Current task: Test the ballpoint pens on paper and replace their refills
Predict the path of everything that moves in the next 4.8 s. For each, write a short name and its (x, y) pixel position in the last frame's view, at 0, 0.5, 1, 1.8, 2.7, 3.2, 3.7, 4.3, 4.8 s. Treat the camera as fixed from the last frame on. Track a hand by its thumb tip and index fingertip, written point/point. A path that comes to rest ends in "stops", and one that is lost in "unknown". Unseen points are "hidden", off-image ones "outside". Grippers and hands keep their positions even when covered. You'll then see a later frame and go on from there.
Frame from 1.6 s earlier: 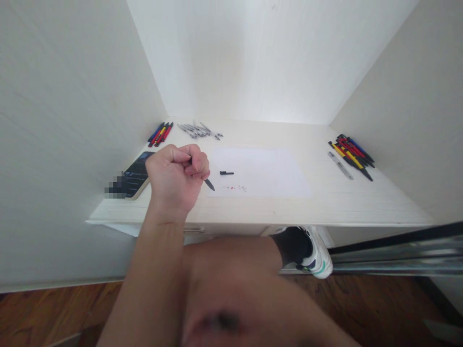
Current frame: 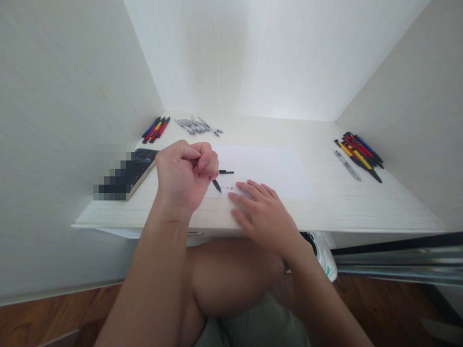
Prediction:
black ballpoint pen: (212, 178) (211, 178) (194, 172) (225, 176) (258, 184) (255, 185) (255, 188) (253, 191) (254, 192)
left hand: (200, 136)/(191, 163) (199, 134)/(187, 162) (161, 139)/(151, 158) (181, 149)/(176, 169) (245, 192)/(245, 189) (242, 196)/(236, 199) (240, 198)/(232, 205) (239, 201)/(225, 219) (238, 201)/(229, 225)
right hand: (236, 209)/(228, 196) (236, 209)/(229, 196) (236, 210)/(230, 196) (232, 171)/(229, 194) (269, 167)/(266, 201) (260, 167)/(263, 202) (257, 166)/(257, 202) (253, 168)/(253, 203) (254, 172)/(253, 206)

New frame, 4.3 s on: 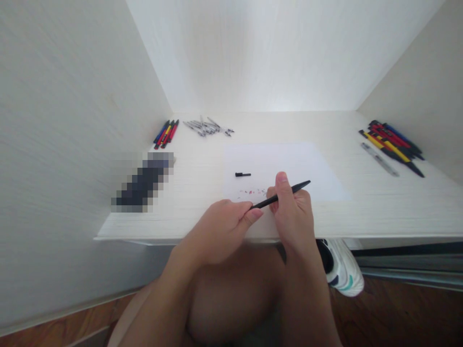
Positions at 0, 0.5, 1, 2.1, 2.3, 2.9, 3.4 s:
black ballpoint pen: (279, 197) (282, 199) (269, 192) (267, 188) stops
left hand: (264, 209)/(248, 228) (264, 210)/(254, 235) (259, 203)/(259, 210) (248, 199)/(245, 196) (247, 197)/(242, 196) (242, 190)/(241, 205) (246, 197)/(243, 198)
right hand: (279, 171)/(279, 210) (282, 176)/(280, 213) (296, 165)/(282, 181) (301, 166)/(282, 177) stops

